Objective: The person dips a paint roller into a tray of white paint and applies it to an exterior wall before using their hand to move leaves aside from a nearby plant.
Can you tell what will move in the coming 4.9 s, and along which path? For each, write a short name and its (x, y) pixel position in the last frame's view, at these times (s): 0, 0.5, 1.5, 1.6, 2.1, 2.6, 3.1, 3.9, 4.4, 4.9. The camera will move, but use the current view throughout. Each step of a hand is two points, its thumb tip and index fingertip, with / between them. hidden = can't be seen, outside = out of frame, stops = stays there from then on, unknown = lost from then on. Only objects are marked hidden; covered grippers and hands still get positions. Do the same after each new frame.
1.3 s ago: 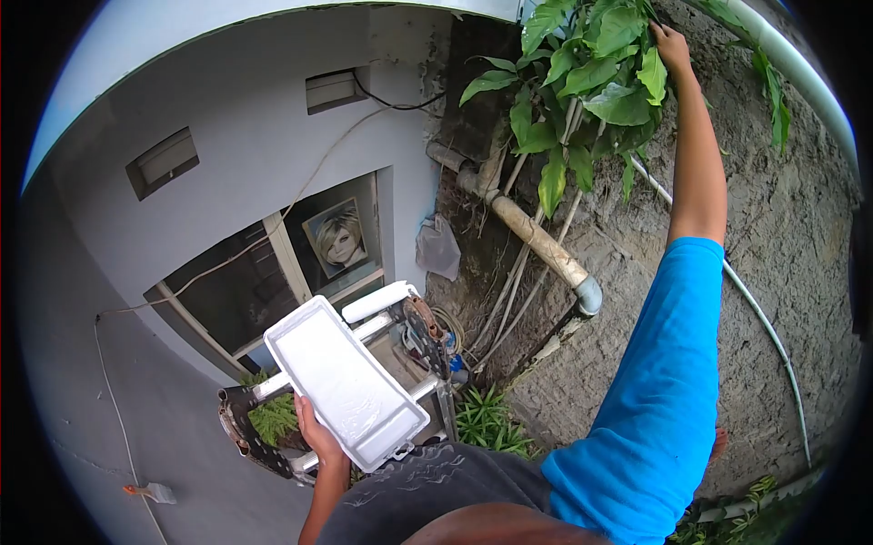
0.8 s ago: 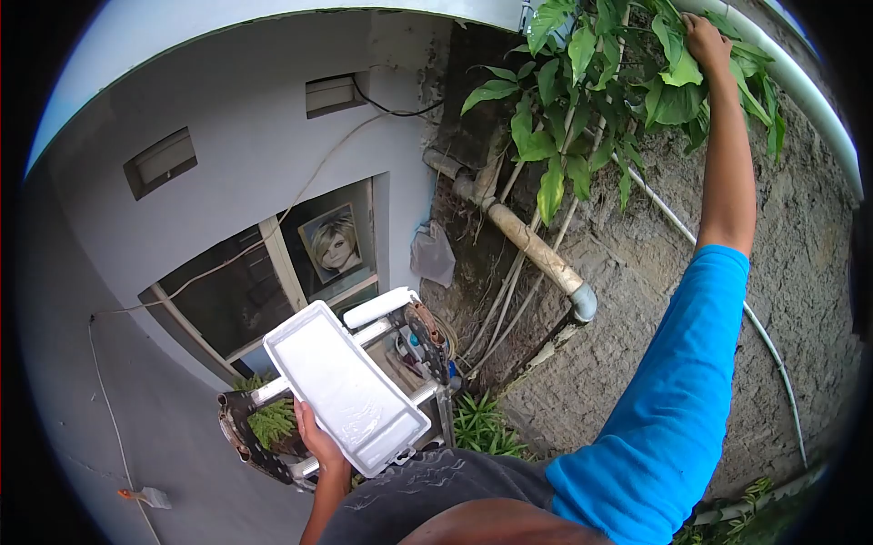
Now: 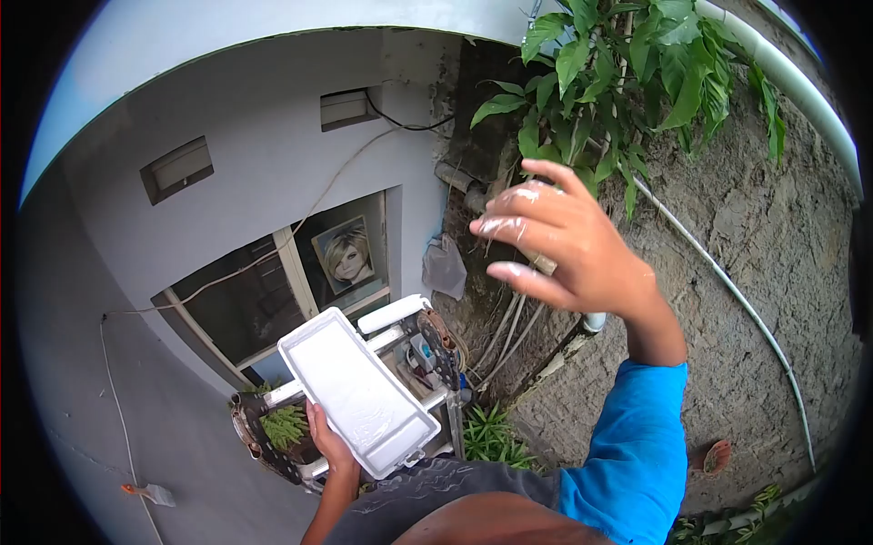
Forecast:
leafy green plant branches: (628, 82) (628, 82) (645, 61) (644, 57) (638, 47) (647, 57) (666, 60) (683, 26) stops
right hand: (499, 267)/(490, 231) (476, 312)/(476, 298) outside outside outside outside outside (429, 202)/(409, 149) (446, 326)/(438, 319) (454, 326)/(430, 338)

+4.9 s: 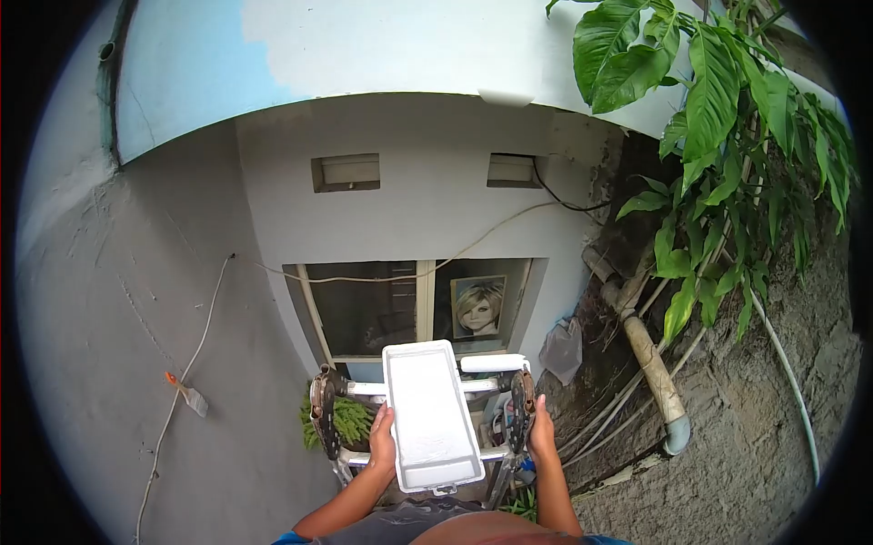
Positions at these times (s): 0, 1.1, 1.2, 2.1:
right hand: (543, 397)/(518, 399) (579, 419)/(572, 409) (556, 429)/(553, 419) (526, 409)/(529, 405)

